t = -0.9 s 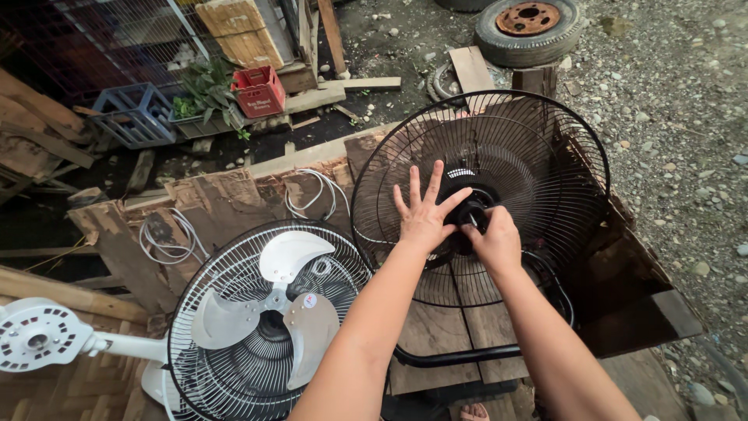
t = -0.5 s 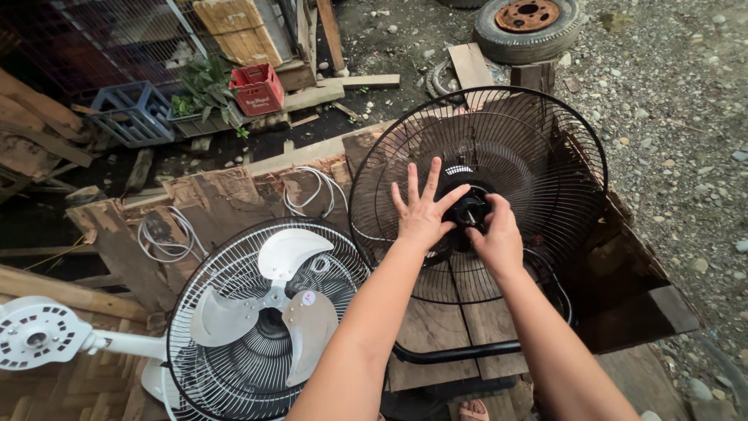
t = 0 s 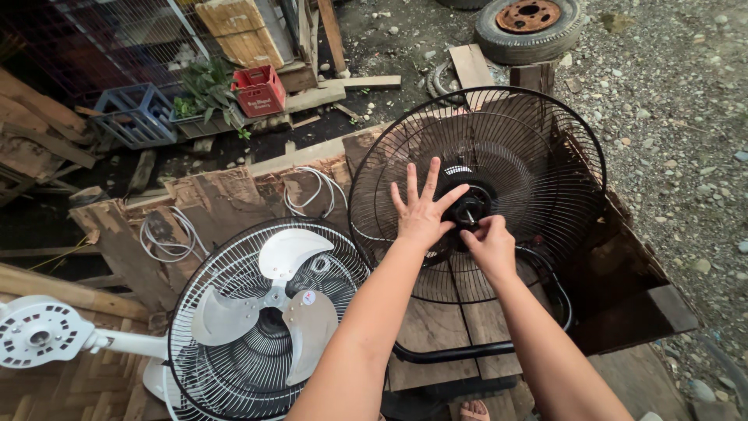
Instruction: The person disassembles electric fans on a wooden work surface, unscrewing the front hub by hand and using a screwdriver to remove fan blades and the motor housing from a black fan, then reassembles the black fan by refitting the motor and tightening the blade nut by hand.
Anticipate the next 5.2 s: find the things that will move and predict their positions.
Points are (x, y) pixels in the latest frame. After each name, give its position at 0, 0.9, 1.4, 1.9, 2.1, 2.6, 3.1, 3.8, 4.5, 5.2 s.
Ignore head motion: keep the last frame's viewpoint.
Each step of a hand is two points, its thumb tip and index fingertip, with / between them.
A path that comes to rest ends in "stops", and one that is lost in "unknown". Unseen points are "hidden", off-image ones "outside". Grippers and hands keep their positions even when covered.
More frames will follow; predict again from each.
right hand: (463, 231)/(484, 221) (474, 231)/(489, 198) (462, 229)/(486, 218) (473, 224)/(481, 199) (463, 228)/(485, 219) (476, 221)/(484, 203) (469, 235)/(483, 221) (459, 223)/(481, 220) (470, 223)/(483, 207) (469, 225)/(486, 213)

